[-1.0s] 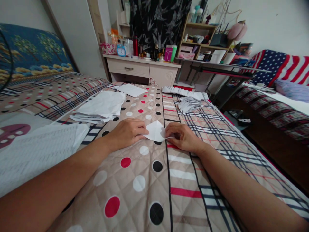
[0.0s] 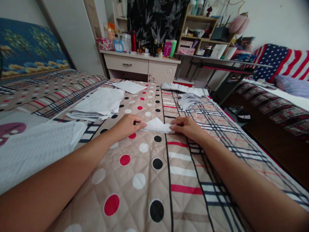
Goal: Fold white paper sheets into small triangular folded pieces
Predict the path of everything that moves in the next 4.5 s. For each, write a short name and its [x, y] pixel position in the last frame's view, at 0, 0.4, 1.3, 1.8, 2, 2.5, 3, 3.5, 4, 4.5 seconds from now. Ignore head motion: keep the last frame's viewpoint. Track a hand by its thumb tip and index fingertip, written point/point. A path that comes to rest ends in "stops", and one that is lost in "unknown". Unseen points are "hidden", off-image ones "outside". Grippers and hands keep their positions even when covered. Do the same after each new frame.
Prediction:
left hand: [146, 125]/[142, 129] [146, 125]/[143, 128] [146, 124]/[139, 128] [146, 124]/[139, 128] [146, 125]/[139, 128] [146, 126]/[139, 128] [145, 126]/[138, 128] [145, 126]/[138, 127] [142, 126]/[139, 122] [143, 130]/[147, 131]
right hand: [170, 127]/[175, 132] [168, 132]/[175, 134] [169, 133]/[175, 133] [170, 133]/[175, 133] [170, 133]/[175, 133] [170, 133]/[177, 133] [170, 133]/[177, 133] [170, 133]/[177, 133] [170, 134]/[171, 129] [172, 135]/[170, 135]

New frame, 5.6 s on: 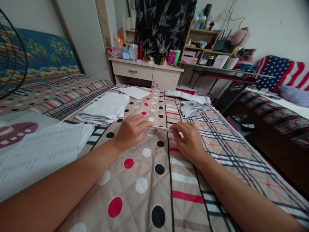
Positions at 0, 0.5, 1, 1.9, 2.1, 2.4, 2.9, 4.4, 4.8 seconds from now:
folded white paper sheet: [160, 129] [159, 132] [157, 141] [160, 140] [163, 136] [158, 150] [150, 136] [159, 139] [168, 120]
left hand: [150, 127]/[151, 127] [155, 123]/[156, 123] [159, 132]/[158, 134] [145, 123]/[145, 126] [139, 111]/[140, 116] [164, 139]/[155, 137] [150, 129]/[144, 133] [141, 128]/[143, 131] [136, 119]/[137, 123]
right hand: [175, 131]/[170, 131] [175, 134]/[172, 134] [164, 136]/[164, 137] [168, 133]/[170, 138] [170, 132]/[172, 136] [161, 138]/[164, 143] [177, 124]/[178, 128] [172, 133]/[174, 136] [182, 124]/[182, 125]

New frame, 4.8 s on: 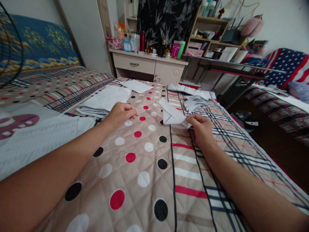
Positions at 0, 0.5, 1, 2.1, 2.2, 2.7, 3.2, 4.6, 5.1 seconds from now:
folded white paper sheet: [172, 115] [156, 121] [156, 117] [154, 118] [155, 116] [163, 115] [162, 118] [164, 128] [164, 129]
left hand: [138, 113]/[139, 117] [146, 123]/[147, 121] [160, 128]/[160, 128] [156, 126]/[157, 130] [156, 126]/[156, 131] [160, 127]/[161, 125] [154, 126]/[162, 121] [154, 133]/[161, 128] [156, 134]/[160, 133]
right hand: [187, 119]/[186, 120] [166, 133]/[166, 126] [162, 133]/[162, 130] [162, 131]/[161, 130] [161, 130]/[161, 128] [171, 125]/[167, 118] [171, 127]/[166, 114] [171, 128]/[172, 115] [168, 129]/[168, 119]

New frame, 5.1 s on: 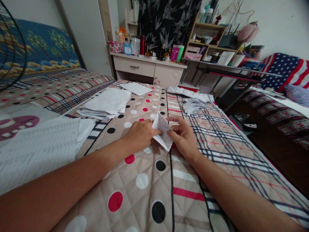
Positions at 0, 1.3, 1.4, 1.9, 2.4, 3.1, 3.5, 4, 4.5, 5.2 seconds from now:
folded white paper sheet: [163, 131] [161, 130] [161, 133] [160, 138] [164, 141] [162, 136] [165, 141] [162, 139] [166, 126] [162, 125]
left hand: [154, 136]/[159, 135] [160, 131]/[159, 117] [158, 129]/[158, 116] [157, 125]/[158, 126] [161, 130]/[162, 133] [164, 129]/[165, 126] [166, 132]/[166, 133] [162, 126]/[157, 134] [162, 125]/[161, 123] [156, 120]/[160, 117]
right hand: [166, 132]/[167, 121] [165, 127]/[165, 130] [164, 128]/[165, 132] [164, 127]/[175, 138] [166, 125]/[170, 137] [165, 127]/[170, 137] [169, 125]/[174, 139] [163, 129]/[169, 139] [172, 120]/[161, 126] [169, 124]/[174, 125]

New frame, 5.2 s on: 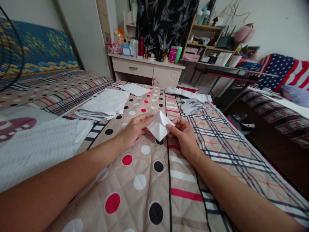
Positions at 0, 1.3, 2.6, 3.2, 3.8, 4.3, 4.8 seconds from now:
folded white paper sheet: [160, 126] [159, 139] [159, 136] [160, 140] [158, 143] [158, 145] [160, 146]
left hand: [154, 120]/[158, 117] [158, 129]/[159, 130] [163, 130]/[160, 129] [163, 129]/[164, 131] [163, 131]/[163, 131] [159, 142]/[158, 130] [160, 162]/[158, 142]
right hand: [167, 125]/[173, 125] [161, 131]/[169, 139] [165, 128]/[164, 129] [165, 128]/[166, 120] [163, 129]/[165, 132] [161, 132]/[159, 134] [162, 133]/[159, 133]

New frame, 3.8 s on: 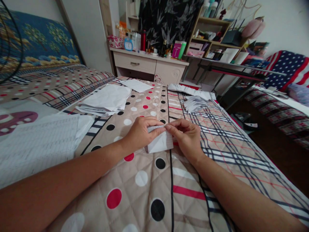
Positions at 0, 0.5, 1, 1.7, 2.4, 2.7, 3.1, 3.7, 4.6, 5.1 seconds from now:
folded white paper sheet: [160, 140] [160, 143] [162, 144] [165, 145] [162, 145] [162, 144] [162, 143] [162, 143] [161, 141] [160, 140]
left hand: [165, 129]/[166, 128] [161, 139]/[160, 127] [161, 159]/[160, 139] [165, 147]/[166, 141] [164, 149]/[167, 140] [160, 146]/[166, 140] [159, 143]/[163, 128] [159, 144]/[163, 125] [158, 140]/[157, 137] [156, 138]/[157, 135]
right hand: [166, 126]/[168, 129] [163, 129]/[161, 131] [164, 130]/[161, 130] [162, 133]/[166, 132] [167, 150]/[174, 143] [173, 147]/[177, 142] [171, 147]/[169, 134] [168, 146]/[165, 131] [166, 145]/[166, 140] [165, 143]/[166, 141]

